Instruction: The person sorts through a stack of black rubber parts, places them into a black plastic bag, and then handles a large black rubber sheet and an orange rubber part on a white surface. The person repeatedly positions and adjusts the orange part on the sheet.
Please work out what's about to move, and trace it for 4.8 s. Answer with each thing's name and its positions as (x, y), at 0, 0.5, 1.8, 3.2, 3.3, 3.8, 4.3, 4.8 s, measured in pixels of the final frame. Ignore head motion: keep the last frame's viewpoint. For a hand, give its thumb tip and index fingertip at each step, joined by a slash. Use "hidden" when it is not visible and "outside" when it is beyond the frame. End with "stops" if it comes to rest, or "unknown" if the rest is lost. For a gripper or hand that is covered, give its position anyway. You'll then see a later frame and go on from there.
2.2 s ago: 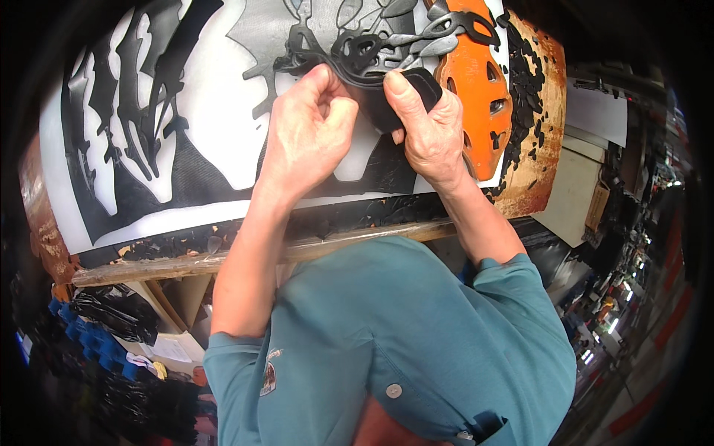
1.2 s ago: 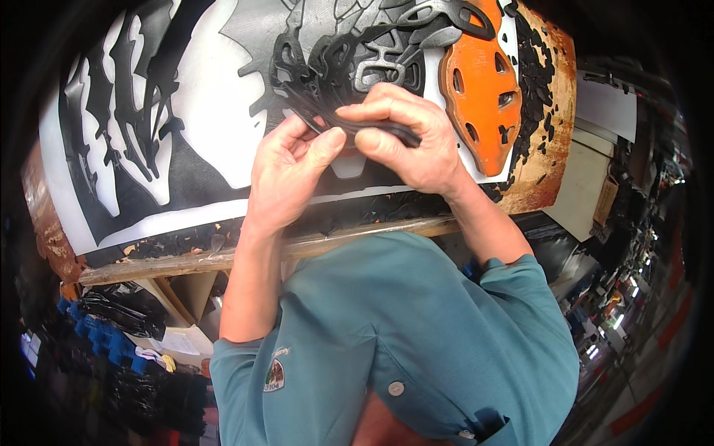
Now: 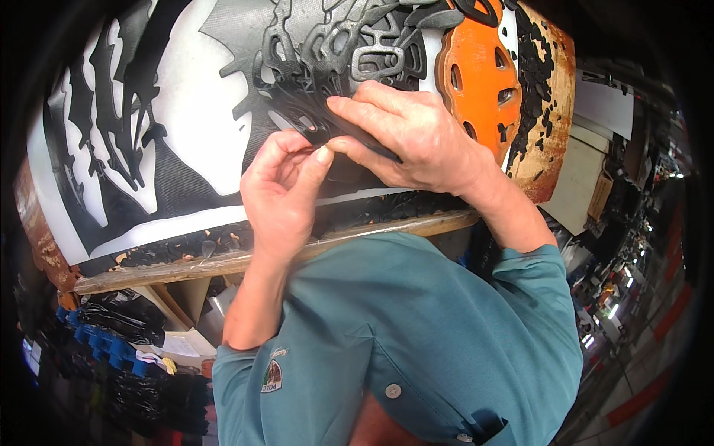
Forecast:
bunch of black rubber lattice parts: (346, 61) (347, 57) (344, 52) (403, 57) (400, 56) (418, 30) stops
left hand: (326, 157)/(319, 143) (327, 163)/(319, 148) (319, 162)/(306, 152) (322, 158)/(304, 127) (321, 158)/(306, 128) (320, 156)/(309, 134) (328, 130)/(336, 123) (306, 154)/(305, 148)
right hand: (342, 148)/(333, 105) (353, 139)/(337, 99) (354, 130)/(346, 104) (403, 153)/(373, 112) (404, 173)/(377, 114) (323, 131)/(338, 117) (326, 131)/(351, 118) (358, 81)/(398, 124)

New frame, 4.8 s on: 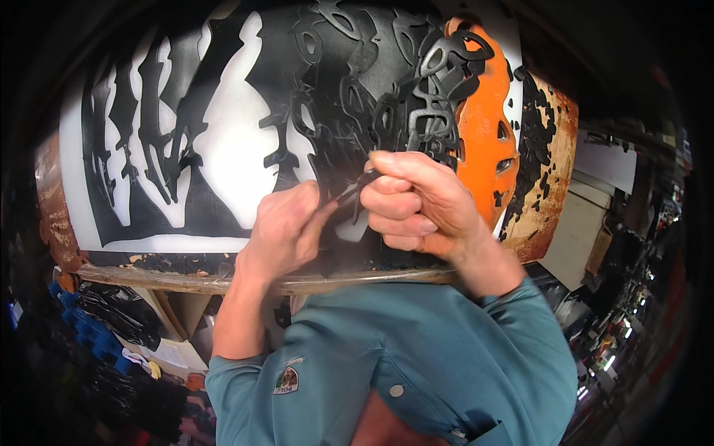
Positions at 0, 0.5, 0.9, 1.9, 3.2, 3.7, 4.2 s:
large black die-cut rubber sheet: (284, 95) (278, 95) (314, 125) (301, 136) (309, 137) (313, 147) (310, 147)
black rubber strap with looped ends: (359, 106) (375, 110) (447, 96) stops
left hand: (327, 204)/(328, 199) (308, 217)/(319, 215) (323, 215)/(334, 213) (309, 237)/(312, 227) (288, 192)/(306, 168) (326, 209)/(324, 195) (300, 203)/(316, 185)
right hand: (378, 153)/(406, 193) (458, 57)/(465, 105) (340, 213)/(365, 201) (351, 124)/(372, 169) (332, 240)/(342, 203) (344, 228)/(349, 236) (350, 231)/(343, 229)

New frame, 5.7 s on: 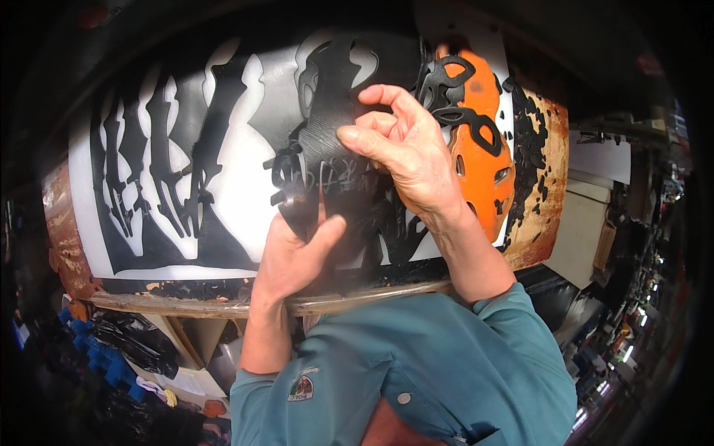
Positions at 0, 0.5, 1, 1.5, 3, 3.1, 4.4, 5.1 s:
large black die-cut rubber sheet: (324, 139) (334, 135) (336, 156) (327, 181) (311, 177) (310, 177) (335, 183) (328, 172)
left hand: (334, 217)/(337, 213) (230, 163)/(250, 156) (321, 226)/(320, 208) (310, 233)/(320, 223) (350, 251)/(354, 248) (351, 255)/(355, 251) (308, 261)/(304, 264) (270, 299)/(274, 273)
right hand: (344, 130)/(356, 100) (403, 150)/(398, 132) (390, 263)/(399, 249) (444, 193)/(450, 149) (364, 165)/(385, 206) (367, 164)/(387, 207) (389, 262)/(419, 250) (372, 258)/(403, 254)

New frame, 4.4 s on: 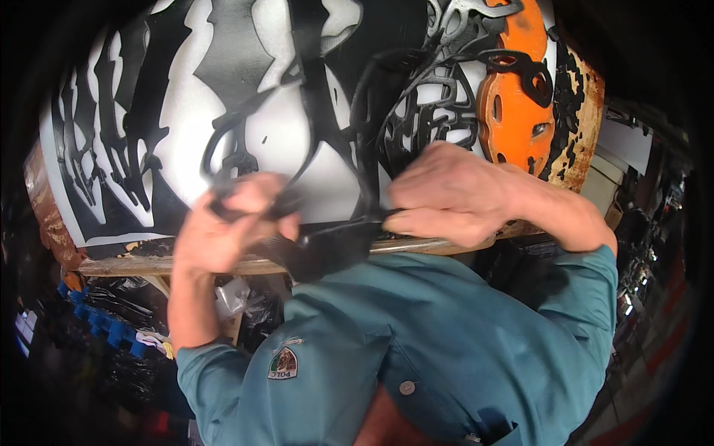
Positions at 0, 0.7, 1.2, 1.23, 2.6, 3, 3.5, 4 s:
large black die-cut rubber sheet: (324, 117) (311, 102) (312, 105) (313, 105) (325, 122) (343, 123) (349, 97) (356, 102)
left hand: (286, 222)/(281, 226) (234, 281)/(233, 252) (315, 232)/(306, 182) (298, 228)/(294, 183) (280, 148)/(294, 145) (183, 126)/(215, 125) (213, 138)/(253, 132) (231, 152)/(264, 133)
right hand: (393, 230)/(432, 215) (370, 223)/(412, 217) (362, 233)/(400, 227) (359, 230)/(396, 227) (324, 184)/(366, 174) (353, 233)/(388, 233) (332, 208)/(323, 116) (312, 201)/(308, 150)

